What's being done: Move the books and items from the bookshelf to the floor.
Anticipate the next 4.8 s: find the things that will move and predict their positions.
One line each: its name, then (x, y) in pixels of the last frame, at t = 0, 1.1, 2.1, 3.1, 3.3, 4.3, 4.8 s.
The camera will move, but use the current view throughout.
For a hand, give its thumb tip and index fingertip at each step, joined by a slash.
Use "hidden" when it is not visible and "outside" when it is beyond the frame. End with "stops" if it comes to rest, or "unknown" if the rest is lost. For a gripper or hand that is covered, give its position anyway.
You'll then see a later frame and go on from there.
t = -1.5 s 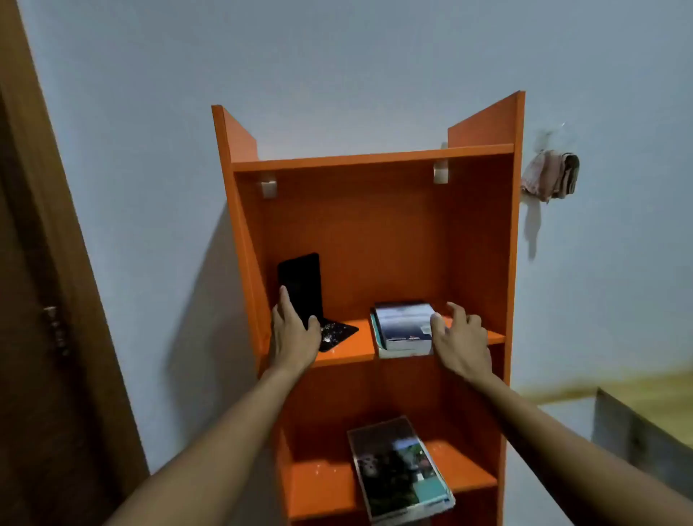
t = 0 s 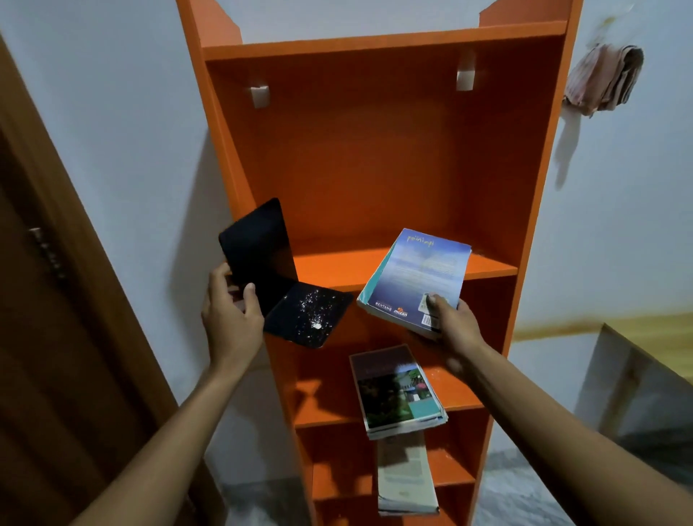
black metal bookend: (279, 277) outside outside hidden hidden hidden outside
stack of books with blue cover: (417, 280) outside outside hidden hidden hidden outside
stack of books with garden photo cover: (395, 390) (395, 390) (395, 390) (395, 390) (395, 390) (396, 451) (388, 477)
stack of books with cream cover: (405, 475) (405, 475) (405, 475) (405, 475) (405, 475) (389, 518) outside
left hand: (250, 286)/(237, 265) outside outside outside/(302, 505) (363, 501)/(342, 474) outside outside
right hand: (427, 297)/(423, 292) outside outside (373, 524)/(366, 515) (428, 459)/(439, 441) (418, 449)/(418, 443) (414, 465)/(408, 456)

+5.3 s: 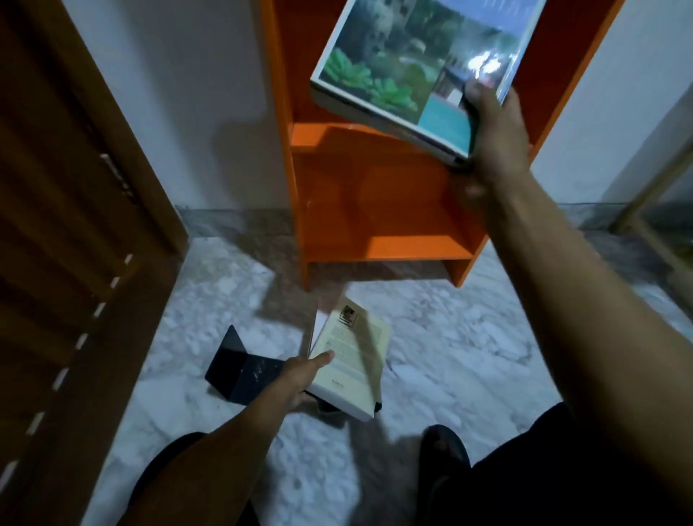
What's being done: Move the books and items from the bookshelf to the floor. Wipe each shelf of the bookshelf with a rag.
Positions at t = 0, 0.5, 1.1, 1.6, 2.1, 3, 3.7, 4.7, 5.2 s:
stack of books with garden photo cover: (422, 60) (342, 302) (330, 365) (340, 306) (340, 306) hidden hidden hidden hidden
stack of books with cream cover: (351, 358) (341, 395) hidden hidden hidden hidden hidden hidden hidden
left hand: (335, 356)/(327, 369) (327, 380)/(323, 384) (273, 367)/(281, 376) (290, 271)/(285, 271) outside unknown
right hand: (477, 79)/(475, 80) (376, 318)/(375, 310) (370, 385)/(367, 380) (367, 291)/(376, 284) outside/(451, 6) unknown

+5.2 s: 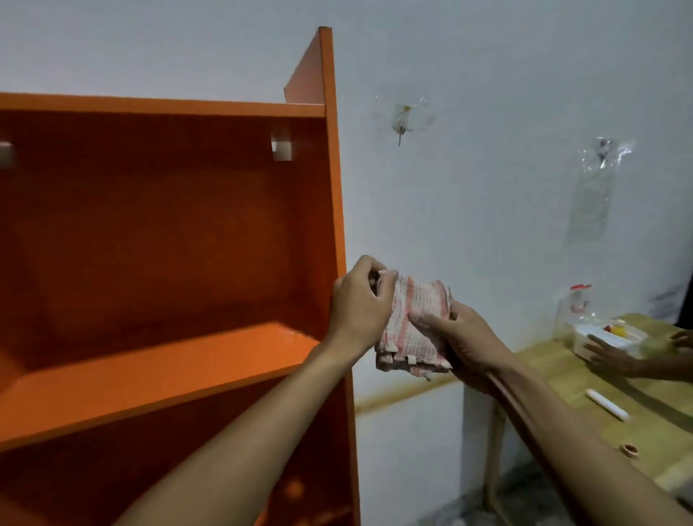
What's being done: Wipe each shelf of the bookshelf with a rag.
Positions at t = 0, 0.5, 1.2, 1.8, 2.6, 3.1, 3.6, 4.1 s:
pink striped rag: (414, 325) (272, 376) (206, 349) (178, 318) (78, 412) (172, 328) (44, 385) (32, 352)
left hand: (390, 270)/(386, 281) (178, 387)/(184, 370) (71, 415)/(72, 396) (55, 424)/(45, 409) (33, 434)/(40, 412) (27, 442)/(35, 417) outside outside
right hand: (409, 312)/(403, 310) (301, 334)/(296, 336) (204, 353)/(228, 346) (211, 324)/(196, 299) (109, 423)/(93, 400) (196, 329)/(197, 316) (61, 395)/(54, 381) (69, 351)/(45, 343)

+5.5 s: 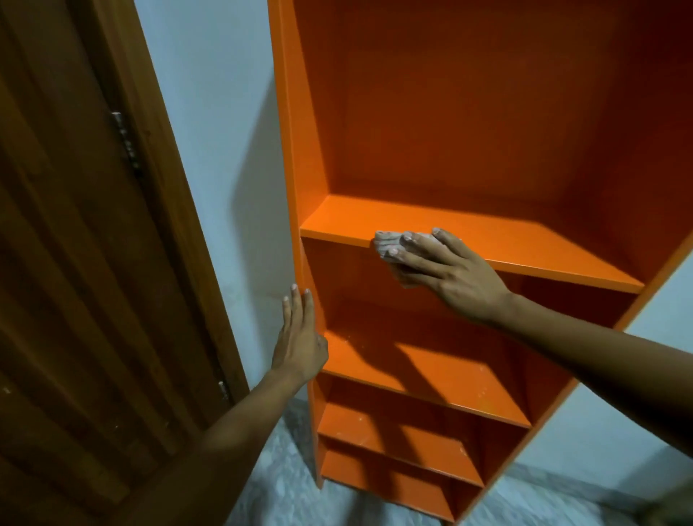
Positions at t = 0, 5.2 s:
pink striped rag: (394, 247) (364, 400)
right hand: (431, 279)/(406, 267) (379, 409)/(365, 399)

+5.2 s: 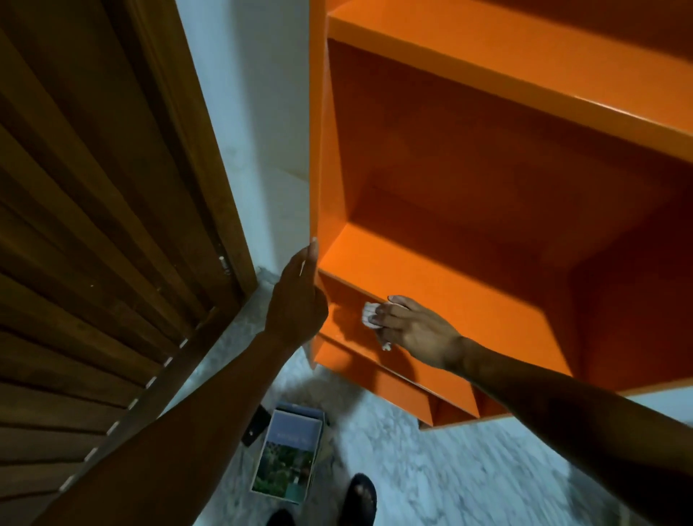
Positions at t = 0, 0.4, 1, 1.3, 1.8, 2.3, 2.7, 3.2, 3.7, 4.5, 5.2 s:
pink striped rag: (376, 319) (491, 378) (472, 389) (466, 371) (422, 366) (438, 370) (433, 386) (458, 359) (386, 338) (393, 303) (377, 299)
right hand: (392, 332)/(377, 317) (499, 401)/(491, 388) (483, 401)/(471, 375) (475, 385)/(470, 367) (419, 377)/(420, 360) (448, 380)/(442, 358) (439, 403)/(432, 381) (458, 367)/(455, 363) (382, 346)/(386, 332) (389, 304)/(391, 294) (381, 307)/(368, 300)

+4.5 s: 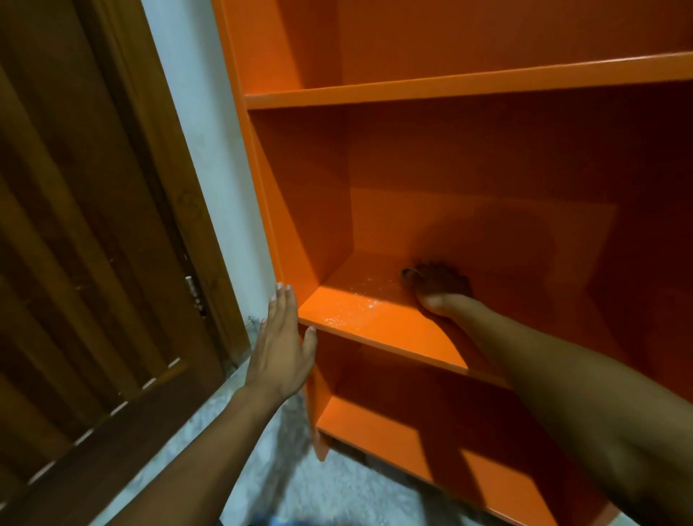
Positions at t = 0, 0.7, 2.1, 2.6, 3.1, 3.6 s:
pink striped rag: (416, 275) (387, 261) (302, 319) (426, 365) (603, 431) (514, 458)
left hand: (311, 322)/(284, 282) (292, 327)/(278, 281) (279, 323)/(277, 274) (314, 389)/(307, 338) (395, 450)/(387, 392) (398, 476)/(390, 431)
right hand: (407, 270)/(412, 268) (394, 272)/(375, 267) (323, 347)/(319, 340) unknown

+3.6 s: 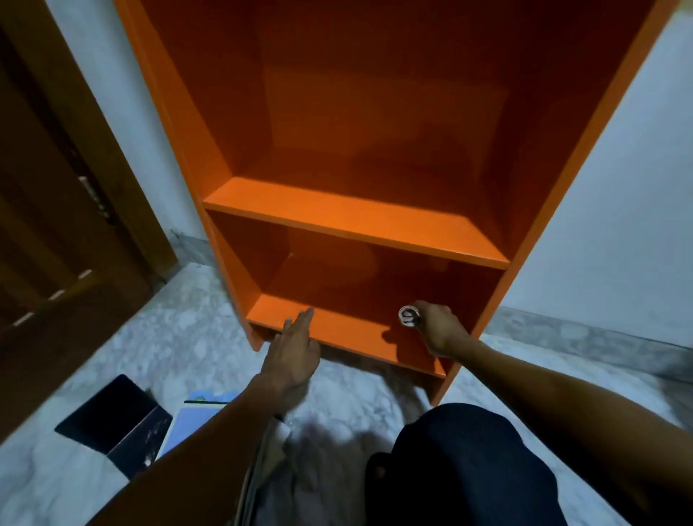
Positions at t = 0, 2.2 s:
pink striped rag: (409, 316) (369, 295)
left hand: (314, 339)/(309, 307) (296, 329)/(285, 312)
right hand: (424, 324)/(410, 319) (359, 308)/(361, 290)

